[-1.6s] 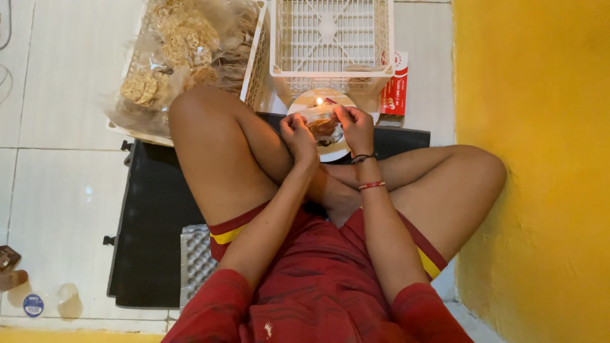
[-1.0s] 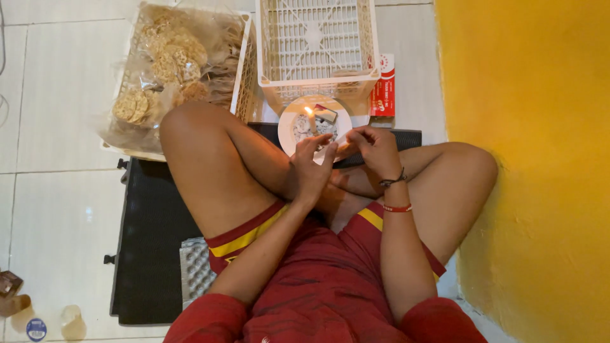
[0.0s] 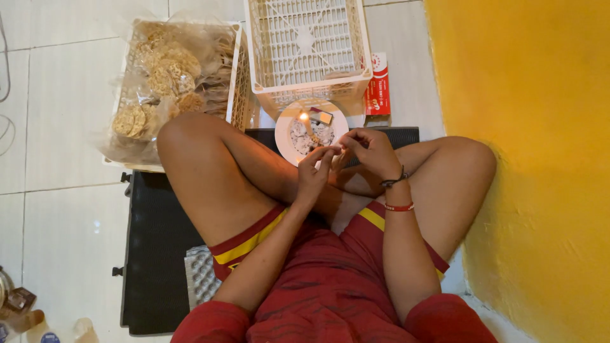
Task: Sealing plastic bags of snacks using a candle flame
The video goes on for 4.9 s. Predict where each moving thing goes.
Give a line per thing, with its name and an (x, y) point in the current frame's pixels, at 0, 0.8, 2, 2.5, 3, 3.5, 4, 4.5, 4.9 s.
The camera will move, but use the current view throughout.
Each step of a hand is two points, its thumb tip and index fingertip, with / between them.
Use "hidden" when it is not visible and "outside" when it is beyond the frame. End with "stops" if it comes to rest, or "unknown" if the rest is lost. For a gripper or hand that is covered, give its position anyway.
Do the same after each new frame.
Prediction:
small clear plastic bag of brown crackers: (339, 160) (332, 163) (329, 163) (328, 164) (328, 165) (327, 163) (326, 165) (327, 151) (329, 141)
left hand: (332, 149)/(339, 151) (326, 148)/(330, 149) (321, 147)/(324, 148) (322, 147)/(325, 147) (324, 148)/(325, 148) (320, 147)/(324, 148) (320, 146)/(321, 147) (317, 142)/(318, 143) (314, 139)/(315, 143)
right hand: (342, 138)/(341, 143) (329, 140)/(330, 141) (330, 142)/(331, 140) (327, 142)/(328, 140) (324, 146)/(324, 146) (326, 143)/(327, 144) (325, 144)/(325, 143) (324, 130)/(323, 131) (322, 116)/(321, 116)

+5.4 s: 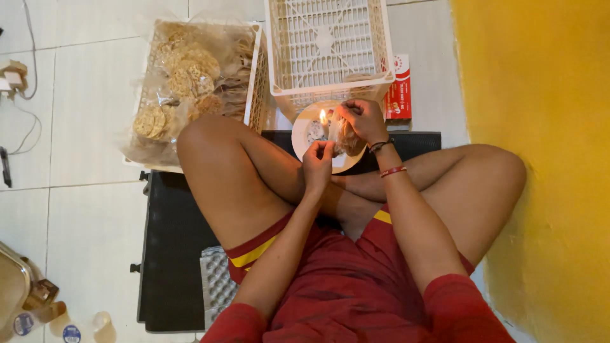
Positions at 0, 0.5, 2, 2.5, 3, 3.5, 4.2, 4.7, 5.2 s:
small clear plastic bag of brown crackers: (347, 135) (344, 132) (340, 118) (369, 123) (386, 149) (386, 153) (376, 158) (355, 146) (343, 137)
left hand: (332, 142)/(334, 147) (333, 142)/(335, 147) (325, 133)/(329, 138) (346, 150)/(350, 149) (373, 156)/(372, 160) (372, 147)/(366, 164) (345, 141)/(360, 168) (339, 143)/(343, 154) (329, 129)/(332, 142)
right hand: (340, 108)/(340, 109) (335, 105)/(333, 103) (329, 91)/(329, 96) (359, 94)/(361, 103) (379, 124)/(376, 123) (375, 132)/(372, 129) (364, 132)/(362, 135) (346, 124)/(345, 127) (335, 111)/(333, 112)

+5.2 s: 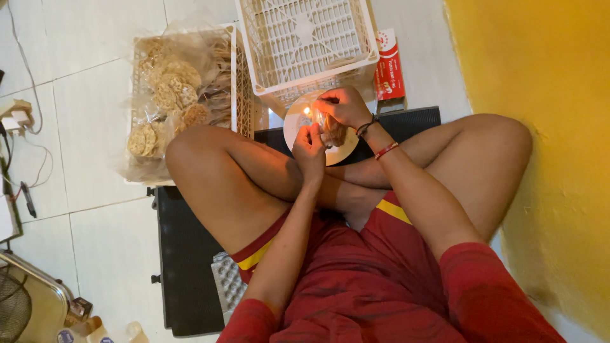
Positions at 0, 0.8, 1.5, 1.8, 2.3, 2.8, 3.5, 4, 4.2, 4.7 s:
small clear plastic bag of brown crackers: (331, 129) (330, 131) (333, 133) (339, 142) (341, 145) (343, 152) (346, 150) (345, 148) (342, 148) (340, 146)
left hand: (314, 123)/(319, 136) (312, 129)/(322, 138) (314, 131)/(323, 142) (322, 139)/(329, 147) (335, 141)/(339, 149) (339, 147)/(335, 159) (340, 148)/(336, 158) (333, 142)/(341, 139) (328, 139)/(336, 136) (320, 136)/(332, 135)
right hand: (318, 103)/(317, 104) (318, 109)/(316, 108) (316, 112)/(317, 111) (326, 121)/(323, 117) (331, 132)/(329, 126) (340, 148)/(337, 141) (342, 146)/(341, 140) (336, 135)/(333, 122) (332, 132)/(333, 127) (326, 121)/(327, 124)

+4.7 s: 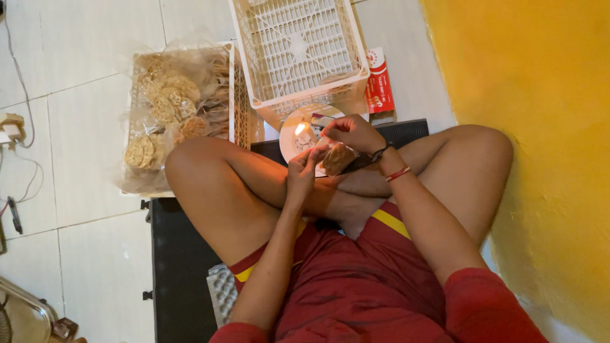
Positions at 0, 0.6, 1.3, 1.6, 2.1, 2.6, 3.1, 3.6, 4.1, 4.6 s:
small clear plastic bag of brown crackers: (335, 157) (334, 147) (331, 149) (329, 146) (329, 146) (340, 161) (348, 177) (350, 179) (336, 148) (331, 143)
left hand: (316, 148)/(328, 147) (316, 146)/(320, 140) (310, 145)/(317, 141) (310, 144)/(314, 140) (308, 144)/(314, 142) (322, 159)/(319, 152) (323, 163)/(323, 167) (320, 159)/(322, 163) (315, 151)/(320, 157) (314, 149)/(318, 153)
right hand: (323, 133)/(323, 137) (323, 124)/(322, 127) (318, 122)/(318, 126) (312, 121)/(314, 125) (315, 119)/(315, 124) (323, 140)/(327, 143) (326, 160)/(329, 162) (326, 164)/(332, 166) (320, 126)/(321, 130) (315, 123)/(316, 124)

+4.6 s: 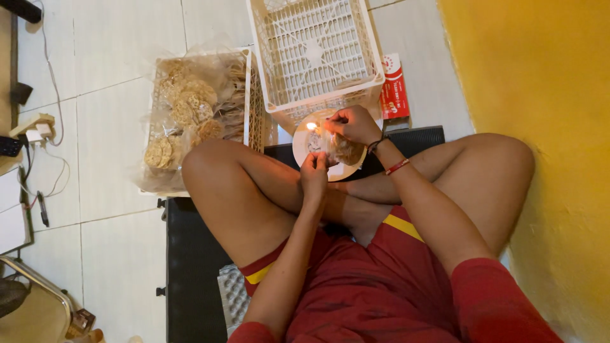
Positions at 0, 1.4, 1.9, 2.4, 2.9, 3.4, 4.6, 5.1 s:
small clear plastic bag of brown crackers: (343, 148) (351, 149) (345, 166) (348, 168) (353, 173) (355, 170) (355, 80) (345, 75)
left hand: (326, 153)/(330, 157) (328, 156)/(333, 162) (320, 160)/(326, 160) (326, 160)/(332, 161) (336, 163)/(340, 165) (339, 163)/(338, 155) (278, 149)/(281, 140) (307, 90)/(316, 68)
right hand: (327, 127)/(328, 129) (338, 128)/(337, 129) (345, 149)/(344, 142) (348, 157)/(352, 155) (354, 164)/(355, 161) (358, 156)/(360, 156) (354, 88)/(357, 86) (350, 61)/(353, 61)

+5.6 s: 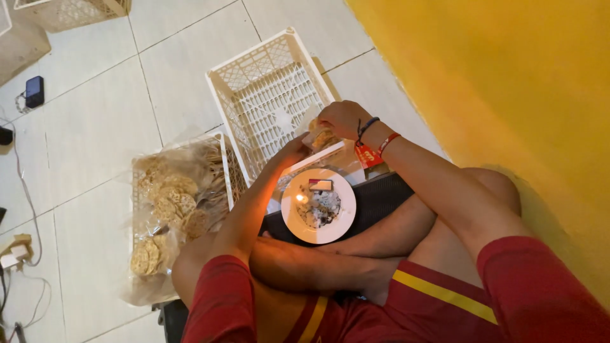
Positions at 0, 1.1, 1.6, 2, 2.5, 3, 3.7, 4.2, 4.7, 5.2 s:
left hand: (320, 155)/(320, 133) (314, 148)/(316, 124) (305, 153)/(319, 123) (309, 154)/(318, 128) (303, 148)/(316, 127) (302, 146)/(314, 124) (250, 136)/(257, 110) (232, 221)/(228, 194) (253, 243)/(245, 236) (253, 241)/(249, 235)
right hand: (323, 126)/(325, 125) (336, 134)/(333, 130) (331, 130)/(328, 130) (325, 123)/(325, 125) (328, 128)/(328, 127) (331, 128)/(328, 124) (367, 137)/(357, 133) (426, 156)/(418, 149) (386, 191)/(381, 183) (384, 196)/(379, 191)

